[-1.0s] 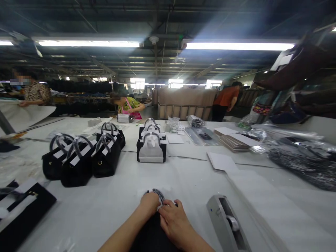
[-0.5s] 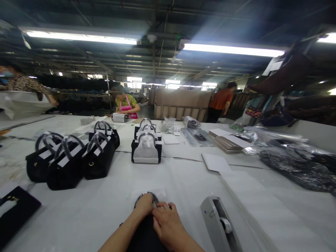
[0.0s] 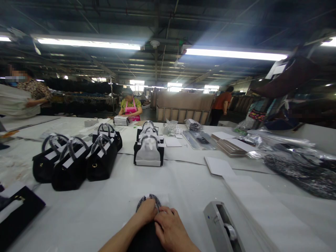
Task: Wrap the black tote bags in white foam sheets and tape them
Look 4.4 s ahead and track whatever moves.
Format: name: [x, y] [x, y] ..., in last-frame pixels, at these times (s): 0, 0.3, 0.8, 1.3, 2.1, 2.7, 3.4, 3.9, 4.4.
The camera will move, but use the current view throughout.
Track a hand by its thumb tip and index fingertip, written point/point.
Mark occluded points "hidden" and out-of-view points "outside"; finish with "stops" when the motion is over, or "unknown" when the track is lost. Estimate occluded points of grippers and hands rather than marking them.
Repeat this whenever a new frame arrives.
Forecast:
black tote bag: [146, 239] [144, 241] [149, 233] [150, 227] [147, 230] [145, 223] [148, 228] stops
white paper strip: hidden hidden [153, 211] [149, 211] [148, 208] [148, 206] [148, 210] stops
left hand: [156, 206]/[155, 206] [153, 201]/[154, 204] [153, 190]/[152, 194] [154, 190]/[152, 194] [129, 211]/[124, 218] [133, 196]/[131, 204] [132, 206]/[124, 219] [134, 204]/[126, 218] [133, 213]/[123, 226]
right hand: [157, 222]/[154, 224] [158, 222]/[154, 224] [174, 208]/[170, 200] [165, 200]/[177, 206] [164, 200]/[166, 206] [162, 195]/[164, 203] [164, 200]/[165, 206] [164, 198]/[165, 204] [165, 201]/[164, 207]

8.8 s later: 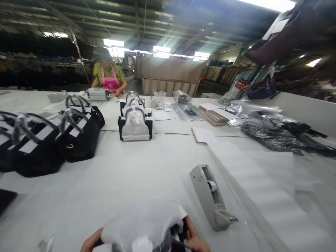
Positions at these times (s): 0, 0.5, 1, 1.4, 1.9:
black tote bag: [144, 241] outside outside stops
white foam sheet: [143, 223] outside outside stops
white paper strip: hidden [134, 251] outside outside outside
right hand: [169, 236]/[171, 212] outside/[187, 250] outside outside outside/[182, 249]

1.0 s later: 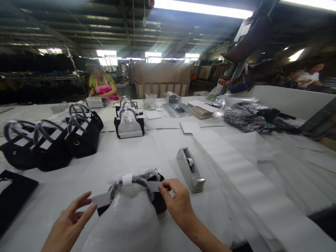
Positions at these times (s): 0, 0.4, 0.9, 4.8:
white foam sheet: [127, 225] [127, 225] [127, 225] [111, 178]
white paper strip: [129, 191] [131, 194] [126, 192] [143, 175]
right hand: [161, 187]/[160, 189] [161, 191]/[162, 195] [155, 188]/[156, 185] [140, 173]/[145, 180]

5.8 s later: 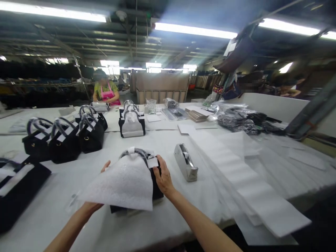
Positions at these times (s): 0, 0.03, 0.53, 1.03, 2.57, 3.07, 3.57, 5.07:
black tote bag: [136, 188] [137, 186] [138, 164] [139, 154] [138, 151] [139, 153] [141, 156] [136, 161]
white foam sheet: [125, 183] [125, 180] [131, 136] [131, 136] [136, 148] [137, 151] [138, 153] [137, 153]
white paper strip: [152, 162] [152, 161] hidden hidden hidden [146, 141] [148, 143] hidden
right hand: [156, 166]/[156, 156] [155, 164]/[156, 153] [148, 141]/[148, 145] [139, 137]/[142, 125] [142, 144]/[142, 150] [147, 140]/[150, 143] [150, 142]/[149, 142] [155, 194]/[149, 186]

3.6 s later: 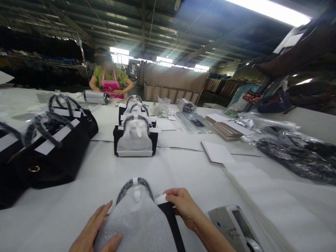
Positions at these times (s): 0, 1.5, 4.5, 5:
black tote bag: [141, 230] outside stops
white foam sheet: [135, 225] outside hidden hidden
left hand: [112, 232]/[111, 204] outside unknown
right hand: [166, 198]/[161, 195] outside unknown

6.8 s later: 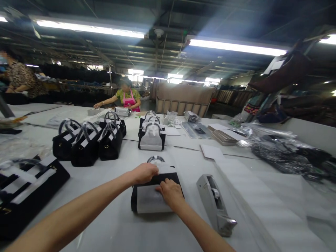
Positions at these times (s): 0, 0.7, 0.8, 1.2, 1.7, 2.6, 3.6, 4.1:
white foam sheet: [153, 196] [156, 184] [156, 184] [157, 182] [160, 181] [158, 184] [158, 183] [156, 187]
left hand: [158, 176]/[154, 173] [157, 192]/[155, 192] [156, 191]/[156, 192] [154, 191]/[155, 194] [156, 188]/[157, 191] [165, 199]/[164, 185] [166, 210]/[169, 193] [164, 211]/[168, 196]
right hand: [158, 188]/[162, 188] [167, 183]/[169, 170] [166, 184]/[162, 176] [166, 189]/[162, 188] [158, 202]/[151, 196] [173, 193]/[167, 188] [170, 197]/[167, 193] [233, 209]/[232, 222]

